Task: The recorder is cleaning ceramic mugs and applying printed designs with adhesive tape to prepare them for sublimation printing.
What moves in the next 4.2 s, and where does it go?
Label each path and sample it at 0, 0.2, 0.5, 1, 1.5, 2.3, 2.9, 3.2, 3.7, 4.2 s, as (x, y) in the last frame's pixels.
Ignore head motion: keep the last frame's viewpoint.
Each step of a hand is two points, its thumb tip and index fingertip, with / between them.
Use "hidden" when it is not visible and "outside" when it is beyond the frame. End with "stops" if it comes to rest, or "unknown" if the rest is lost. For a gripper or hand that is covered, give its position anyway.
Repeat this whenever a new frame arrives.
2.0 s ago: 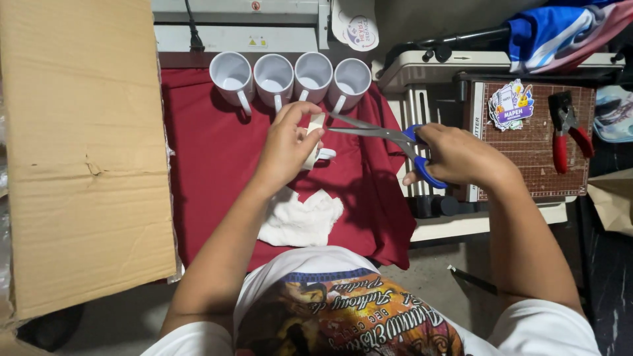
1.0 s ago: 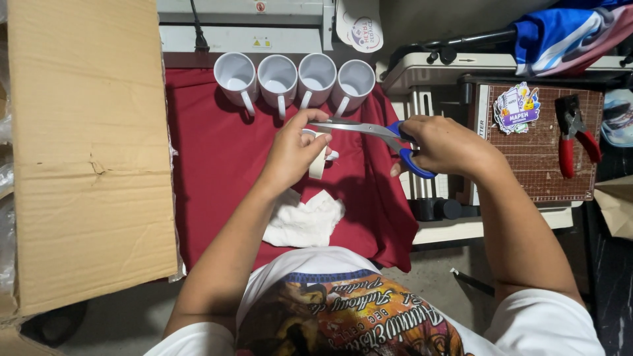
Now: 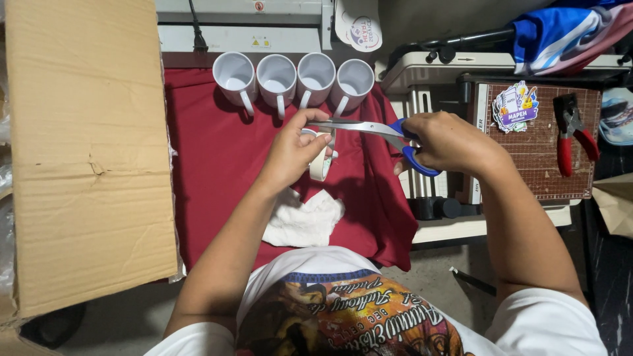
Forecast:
blue-handled scissors: (388, 132) (390, 131) (396, 123) (346, 103) (313, 108) (325, 110) (340, 100) (343, 97) (327, 97) (333, 111)
roll of masking tape: (319, 162) (320, 162) (316, 159) (316, 175) (284, 161) (285, 162) (285, 163) (291, 160) (303, 173) (279, 162)
left hand: (329, 137)/(327, 120) (330, 139)/(328, 120) (326, 140)/(323, 117) (323, 155)/(321, 128) (286, 149)/(259, 113) (286, 147)/(263, 114) (283, 146)/(268, 115) (288, 146)/(279, 114) (300, 151)/(302, 129) (280, 144)/(271, 118)
right hand: (406, 157)/(409, 137) (407, 160)/(412, 140) (404, 168)/(410, 131) (323, 127)/(334, 117) (313, 131)/(317, 124) (314, 131)/(317, 125) (327, 125)/(326, 120) (327, 129)/(326, 121) (305, 123)/(314, 113) (316, 121)/(322, 116)

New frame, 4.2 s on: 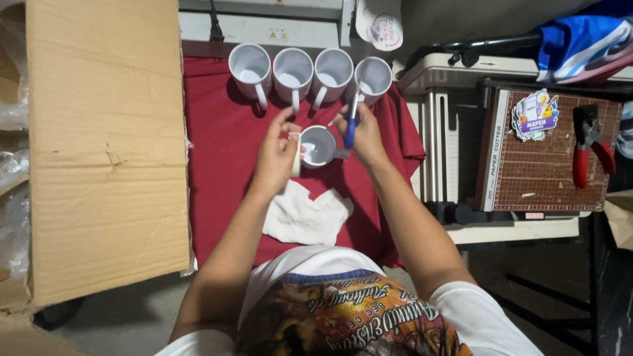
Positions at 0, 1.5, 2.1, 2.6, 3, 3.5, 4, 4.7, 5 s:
blue-handled scissors: (354, 107) (381, 127) (371, 128) (367, 130) (366, 126) (364, 124) (365, 127) (433, 112) (529, 141)
roll of masking tape: (296, 155) (303, 146) (300, 154) (295, 150) (298, 152) (301, 152) (302, 150) (320, 147) (395, 135)
left hand: (298, 138)/(291, 110) (301, 129)/(296, 103) (294, 121)/(300, 119) (289, 118)/(298, 114) (295, 121)/(307, 116) (295, 121)/(308, 115) (303, 129)/(307, 114) (325, 134)/(321, 110) (410, 147)/(421, 126)
right hand: (335, 116)/(342, 112) (385, 171)/(399, 129) (376, 170)/(390, 128) (373, 171)/(387, 134) (373, 165)/(390, 129) (370, 164)/(390, 132) (373, 163)/(391, 136) (443, 154)/(449, 132) (519, 176)/(541, 157)

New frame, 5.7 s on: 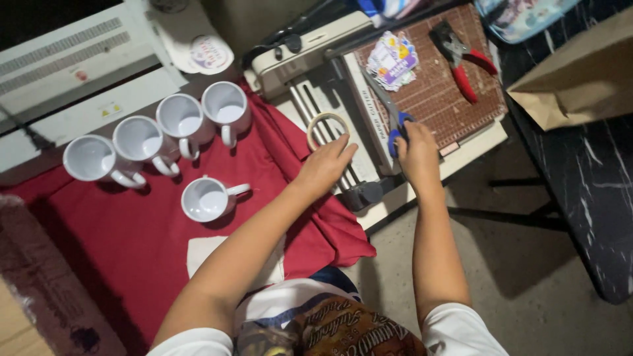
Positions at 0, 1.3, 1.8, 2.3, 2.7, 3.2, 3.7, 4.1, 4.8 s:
blue-handled scissors: (391, 111) (370, 118) stops
roll of masking tape: (327, 133) (310, 138) stops
oval printed design paper: (193, 32) (193, 32) (193, 32) (193, 32) (193, 32) (193, 32) (193, 32) (190, 32) (174, 66)
left hand: (343, 162)/(355, 148) (149, 212)/(147, 197) (155, 206)/(154, 192) (168, 191)/(167, 178) (166, 186)/(165, 175) (169, 184)/(171, 174) (174, 184)/(174, 172) (166, 133)/(167, 125) (170, 82)/(155, 70)
right hand: (397, 140)/(404, 121) (191, 183)/(197, 178) (191, 180)/(196, 174) (191, 176)/(199, 158) (192, 92)/(185, 72) (205, 82)/(194, 72) (199, 80)/(190, 67) (199, 82)/(187, 69) (170, 103)/(162, 90)

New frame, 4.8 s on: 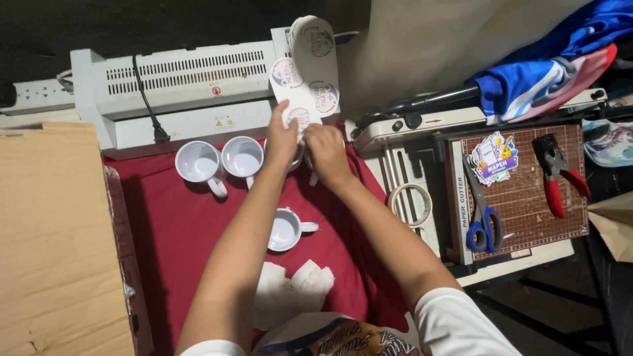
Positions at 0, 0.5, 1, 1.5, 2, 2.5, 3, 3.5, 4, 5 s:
white ceramic mug: (283, 229) (283, 229) (283, 229) (274, 237) (274, 244) (296, 250) (240, 228) (233, 240) (240, 253) (241, 250)
oval printed design paper: (293, 96) (302, 137) (318, 188) (342, 207) (359, 197) (285, 188) (275, 160) (312, 213) (279, 216) (276, 216)
left hand: (299, 118)/(289, 103) (279, 171)/(272, 136) (247, 236)/(233, 208) (286, 254)/(257, 212) (277, 261)/(270, 221) (289, 269)/(288, 221) (249, 247)/(237, 224) (186, 239)/(215, 254) (220, 247)/(232, 246) (236, 248)/(225, 267)
right hand: (304, 143)/(305, 133) (309, 169)/(305, 160) (329, 205)/(330, 191) (347, 212)/(344, 208) (366, 201)/(363, 181) (311, 258)/(299, 226) (259, 232)/(274, 198) (274, 259)/(278, 240) (266, 255)/(269, 236) (256, 266)/(266, 234)

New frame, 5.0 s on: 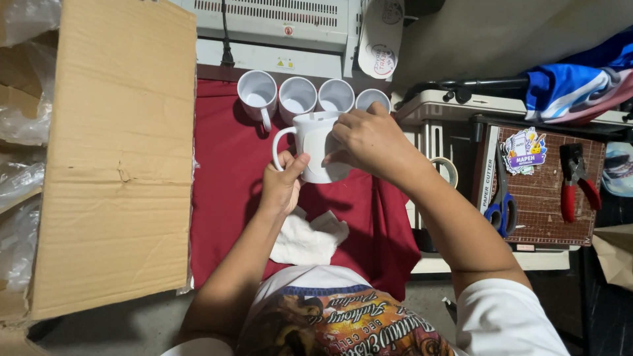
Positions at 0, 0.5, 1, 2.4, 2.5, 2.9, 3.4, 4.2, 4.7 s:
white ceramic mug: (319, 147) (310, 144) (321, 147) (337, 148) (339, 148) (322, 137) (328, 146) (325, 135) (326, 121)
oval printed design paper: (331, 151) (328, 145) (326, 156) (338, 152) (338, 152) (321, 142) (328, 153) (330, 141) (336, 134)
left hand: (303, 158)/(286, 174) (291, 154)/(277, 169) (296, 163)/(279, 175) (316, 164)/(313, 139) (318, 161)/(319, 139) (297, 142)/(303, 124) (299, 147)/(320, 131) (316, 139)/(305, 116) (328, 131)/(299, 106)
right hand: (329, 166)/(346, 138) (349, 154)/(368, 136) (330, 166)/(362, 122) (350, 156)/(346, 127) (351, 156)/(347, 127) (381, 105)/(389, 82) (350, 124)/(344, 114) (367, 104)/(369, 104) (339, 117)/(343, 106)

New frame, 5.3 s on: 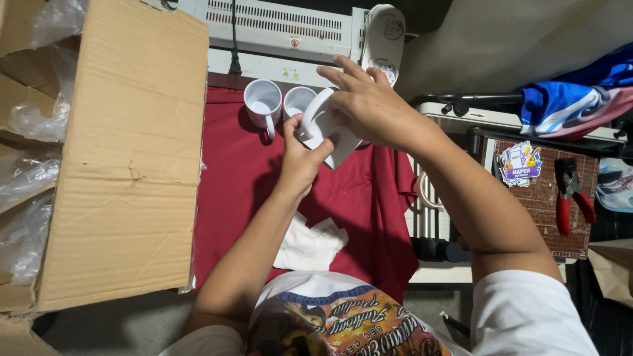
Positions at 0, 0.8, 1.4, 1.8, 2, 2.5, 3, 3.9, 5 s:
white ceramic mug: (331, 131) (329, 130) (349, 148) (350, 144) (353, 141) (331, 136) (322, 144) (339, 167) (305, 142)
oval printed design paper: (340, 143) (338, 142) (346, 158) (347, 152) (350, 149) (335, 152) (325, 156) (335, 167) (308, 154)
left hand: (332, 139)/(306, 115) (330, 142)/(305, 120) (307, 145)/(347, 133) (310, 137)/(348, 140) (302, 149)/(314, 139) (347, 174)/(313, 137) (326, 174)/(318, 134) (322, 161)/(327, 152) (320, 166)/(301, 132)
right hand: (338, 121)/(337, 111) (330, 127)/(348, 95) (391, 170)/(360, 91) (385, 159)/(353, 106) (377, 158)/(354, 112) (336, 163)/(351, 109) (338, 167)/(348, 119) (390, 161)/(386, 148) (352, 148)/(349, 149)

